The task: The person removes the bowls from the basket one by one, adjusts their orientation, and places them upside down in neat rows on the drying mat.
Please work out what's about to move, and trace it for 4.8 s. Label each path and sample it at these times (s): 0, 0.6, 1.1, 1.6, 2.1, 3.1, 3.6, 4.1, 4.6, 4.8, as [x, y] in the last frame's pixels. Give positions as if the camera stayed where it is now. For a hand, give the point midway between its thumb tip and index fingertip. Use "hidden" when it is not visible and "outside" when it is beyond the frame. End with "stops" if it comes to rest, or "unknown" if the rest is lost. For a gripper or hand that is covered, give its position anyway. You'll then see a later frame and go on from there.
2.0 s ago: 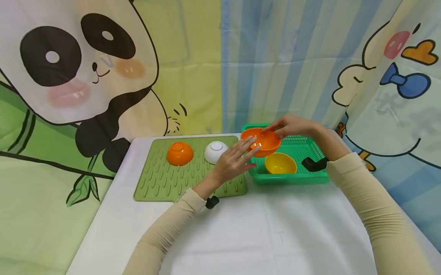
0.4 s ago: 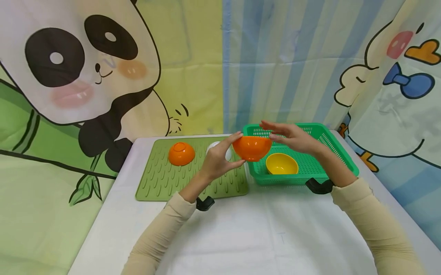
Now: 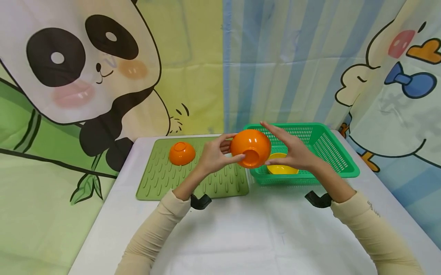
orange plastic bowl: [250, 148] [248, 158] [244, 161] [232, 154] [193, 164] [173, 183] stops
left hand: [240, 146] [237, 149] [234, 153] [219, 147] [179, 160] [163, 178] stops
right hand: [264, 145] [256, 155] [250, 159] [236, 152] [194, 162] [175, 180] [175, 181] [174, 181] [180, 174] [192, 162]

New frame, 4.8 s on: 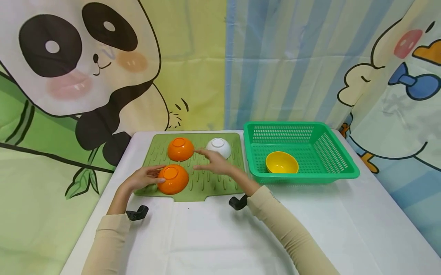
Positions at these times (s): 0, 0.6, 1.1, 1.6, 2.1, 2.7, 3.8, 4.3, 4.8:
yellow plastic bowl: [282, 163] [282, 163] [282, 163] [282, 163] [283, 165] [287, 153] [258, 146] [252, 149] [250, 149]
right hand: [191, 159] [283, 136] [292, 152] [289, 159] [284, 160] [292, 147] [263, 137] [257, 139] [256, 139]

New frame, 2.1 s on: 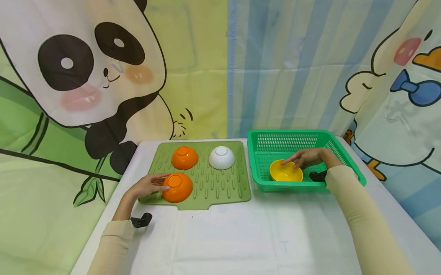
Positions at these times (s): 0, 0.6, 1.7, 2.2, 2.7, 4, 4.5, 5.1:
yellow plastic bowl: [286, 171] [290, 160] [260, 152] [253, 154] [252, 154] [248, 166] [251, 164] [248, 174]
right hand: [288, 167] [295, 154] [265, 143] [259, 146] [258, 146] [263, 151] [266, 171] [257, 174]

